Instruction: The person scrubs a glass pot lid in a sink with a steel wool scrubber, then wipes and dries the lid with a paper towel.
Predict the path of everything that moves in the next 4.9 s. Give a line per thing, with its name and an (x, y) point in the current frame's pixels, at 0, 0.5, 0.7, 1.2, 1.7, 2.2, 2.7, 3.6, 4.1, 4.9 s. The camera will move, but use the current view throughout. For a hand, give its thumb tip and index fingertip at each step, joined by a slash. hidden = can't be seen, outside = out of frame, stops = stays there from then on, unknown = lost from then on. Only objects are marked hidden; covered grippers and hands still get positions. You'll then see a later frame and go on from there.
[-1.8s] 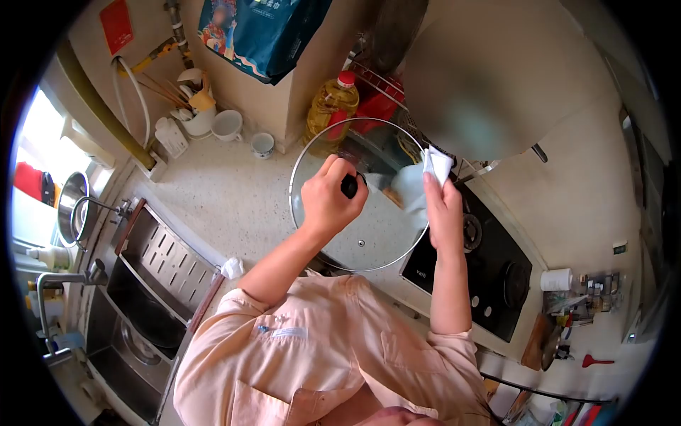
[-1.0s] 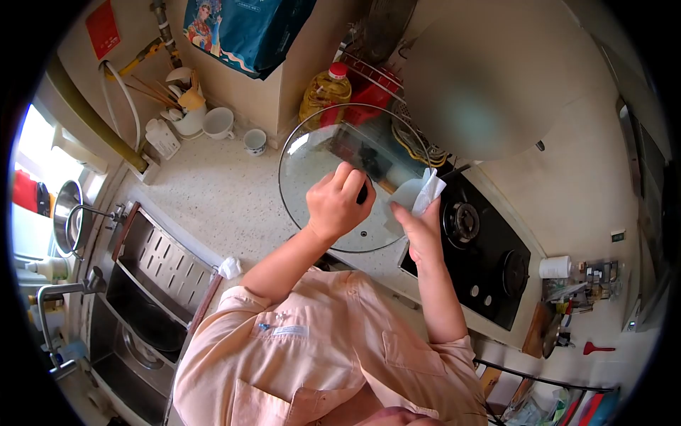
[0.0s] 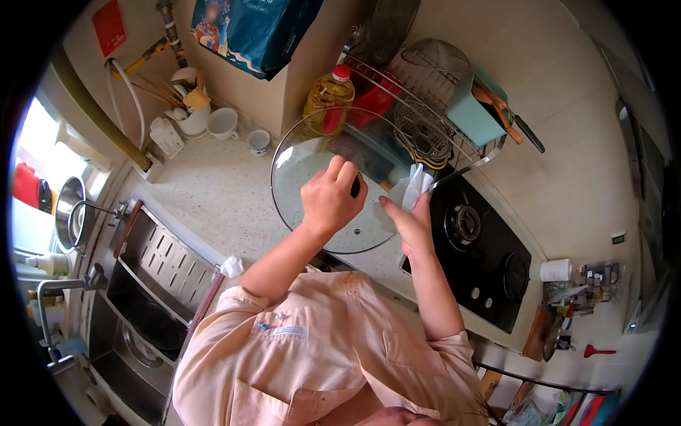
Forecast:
glass pot lid with black knob: (347, 181) (352, 186) (352, 186) (346, 183) (350, 187) (353, 185) (370, 180) (362, 187) (354, 196) (371, 191)
white paper towel: (414, 189) (412, 196) (412, 196) (435, 193) (398, 165) (429, 160) (413, 185) (408, 212) (400, 213) (421, 195)
left hand: (356, 177)/(351, 176) (356, 175)/(350, 173) (356, 175)/(351, 173) (348, 167)/(342, 164) (357, 176)/(350, 173) (354, 172)/(346, 168) (361, 167)/(352, 166) (369, 187)/(364, 187) (370, 199)/(365, 199) (373, 194)/(366, 188)
right hand: (387, 197)/(408, 175) (397, 204)/(395, 187) (396, 204)/(394, 187) (442, 186)/(430, 180) (394, 184)/(401, 154) (423, 177)/(428, 157) (410, 213)/(425, 187) (394, 218)/(412, 201) (380, 212)/(403, 204) (426, 187)/(422, 185)

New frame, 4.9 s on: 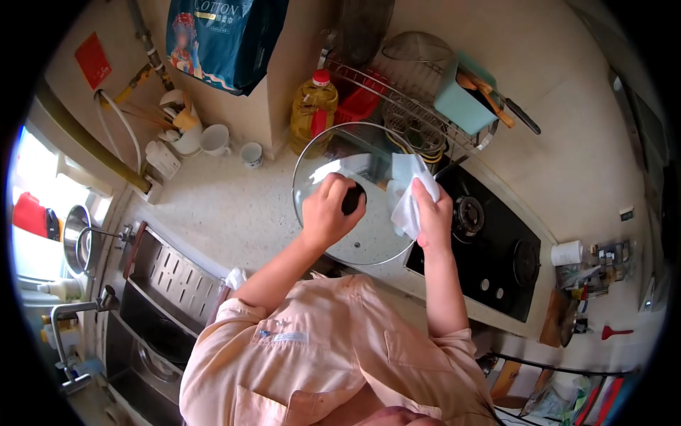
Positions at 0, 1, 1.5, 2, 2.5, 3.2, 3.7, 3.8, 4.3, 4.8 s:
glass pot lid with black knob: (358, 194) (372, 188) (388, 179) (380, 177) (393, 184) (375, 175) (381, 181) (383, 180) (356, 149) (392, 199)
white paper towel: (411, 192) (430, 193) (446, 195) (462, 178) (341, 165) (365, 139) (417, 119) (395, 125) (414, 168) (443, 165)
left hand: (361, 196)/(352, 191) (376, 194)/(368, 191) (320, 167)/(331, 181) (312, 157)/(322, 167) (347, 173)/(353, 168) (345, 167)/(349, 181) (345, 171)/(352, 189) (348, 169)/(353, 186) (271, 146)/(291, 154) (336, 157)/(353, 173)
right hand: (414, 184)/(411, 181) (437, 184)/(433, 180) (463, 175)/(450, 176) (464, 178)/(471, 178) (351, 195)/(349, 158) (371, 166)/(387, 129) (399, 139)/(417, 113) (381, 151)/(400, 122) (416, 182)/(430, 160) (453, 172)/(441, 169)

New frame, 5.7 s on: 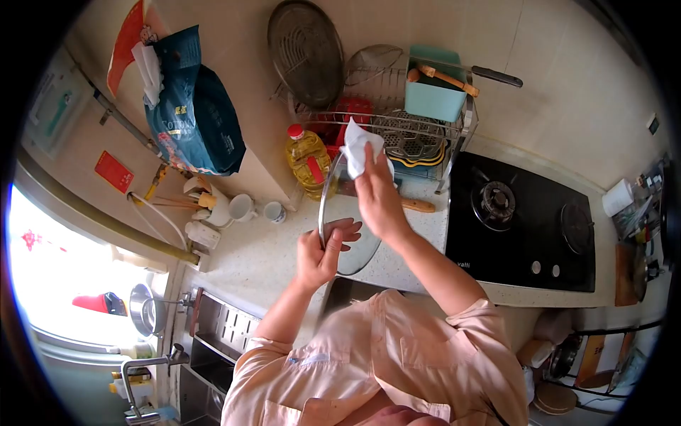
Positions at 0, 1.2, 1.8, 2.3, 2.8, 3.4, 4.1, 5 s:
glass pot lid with black knob: (354, 211) (342, 199) (373, 193) (376, 198) (377, 211) (370, 208) (385, 216) (376, 220)
white paper towel: (361, 148) (344, 193) (371, 201) (378, 183) (391, 142) (412, 138) (428, 178) (400, 187)
left hand: (337, 227)/(348, 221) (290, 221)/(314, 216) (329, 226)/(348, 218) (328, 227)/(350, 227) (341, 237)/(355, 236) (334, 236)/(346, 235) (347, 221)/(326, 228) (350, 222)/(335, 231)
right hand: (358, 174)/(366, 145) (359, 197)/(352, 166) (386, 202)/(381, 188) (394, 182)/(401, 178) (402, 143)/(408, 140) (416, 134)/(419, 130) (426, 172)/(428, 177) (400, 195)/(400, 188)

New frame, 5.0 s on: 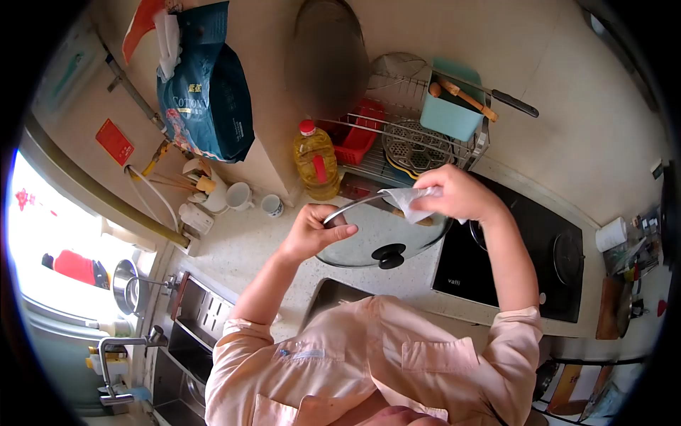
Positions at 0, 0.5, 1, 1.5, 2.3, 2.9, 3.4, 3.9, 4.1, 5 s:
glass pot lid with black knob: (383, 231) (395, 235) (395, 240) (392, 248) (374, 236) (357, 211) (374, 232) (362, 235) (356, 236) (341, 238)
white paper towel: (412, 201) (378, 212) (441, 206) (420, 198) (423, 194) (427, 194) (425, 194) (362, 198) (378, 194) (383, 186)
left hand: (357, 229)/(340, 237) (364, 232)/(345, 241) (341, 227)/(319, 240) (355, 237)/(340, 246) (334, 231)/(319, 241) (293, 215)/(287, 228) (331, 201)/(339, 214) (337, 213)/(340, 227) (327, 217)/(331, 230) (272, 223)/(285, 242)
right hand: (411, 210)/(411, 202) (392, 213)/(398, 208) (443, 205)/(433, 197) (423, 206)/(422, 206) (424, 199)/(424, 200) (431, 186)/(421, 187) (416, 197)/(420, 198) (365, 204)/(371, 190) (379, 206)/(379, 193) (378, 178)/(374, 176)

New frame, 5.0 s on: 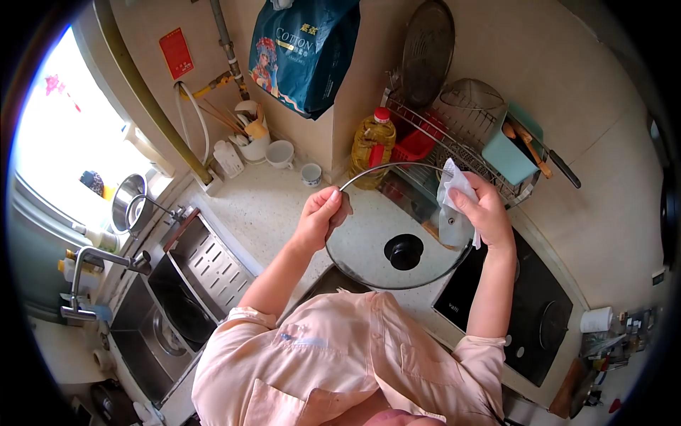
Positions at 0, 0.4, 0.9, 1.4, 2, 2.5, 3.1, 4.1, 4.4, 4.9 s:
glass pot lid with black knob: (400, 229) (391, 233) (383, 236) (374, 233) (386, 263) (390, 239) (393, 225) (408, 202) (409, 229) (406, 218)
white paper towel: (454, 196) (428, 194) (399, 194) (426, 201) (425, 241) (425, 188) (462, 208) (477, 205) (473, 207) (429, 183)
left hand: (337, 190)/(340, 213) (350, 202)/(354, 224) (342, 207)/(348, 226) (327, 213)/(328, 230) (350, 253)/(340, 259) (338, 231)/(332, 240) (321, 190)/(325, 206) (321, 178)/(335, 196) (361, 191)/(366, 216) (386, 214)/(384, 227)
right hand: (454, 188)/(447, 184) (420, 195)/(419, 188) (401, 193)/(388, 182) (418, 188)/(414, 190) (413, 243)/(436, 238) (430, 186)/(433, 204) (467, 191)/(457, 207) (488, 199)/(470, 193) (485, 198)/(473, 200) (402, 199)/(414, 167)

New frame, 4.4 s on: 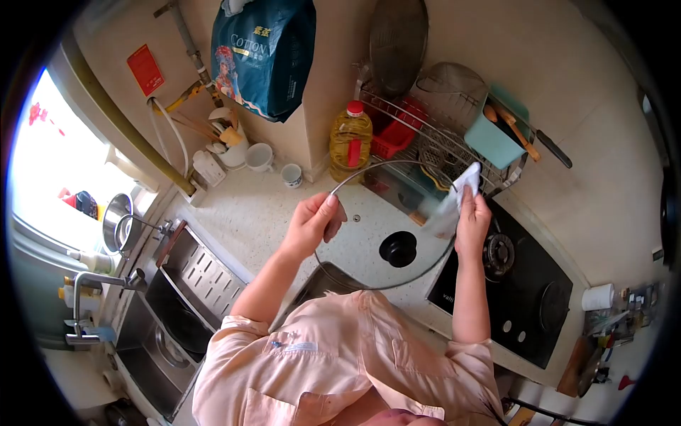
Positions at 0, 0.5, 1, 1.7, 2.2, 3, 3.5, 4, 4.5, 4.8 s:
glass pot lid with black knob: (387, 228) (383, 217) (379, 232) (375, 238) (369, 241) (378, 245) (372, 244) (367, 218) (392, 225) (393, 216)
white paper towel: (456, 197) (404, 178) (374, 201) (367, 201) (363, 208) (370, 201) (392, 207) (426, 203) (450, 206) (443, 181)
left hand: (332, 194)/(340, 218) (360, 215)/(361, 228) (360, 219)/(357, 235) (347, 211)/(347, 232) (346, 216)/(343, 236) (340, 217)/(343, 238) (340, 225)/(339, 245) (286, 202)/(301, 224) (328, 185)/(331, 205) (320, 184)/(325, 205)
right hand: (468, 188)/(456, 190) (377, 197)/(386, 162) (378, 208)/(376, 199) (377, 212)/(369, 200) (374, 216)/(362, 204) (376, 203)/(368, 196) (393, 209)/(381, 205) (431, 192)/(421, 193) (447, 198)/(439, 197) (433, 180)/(447, 171)

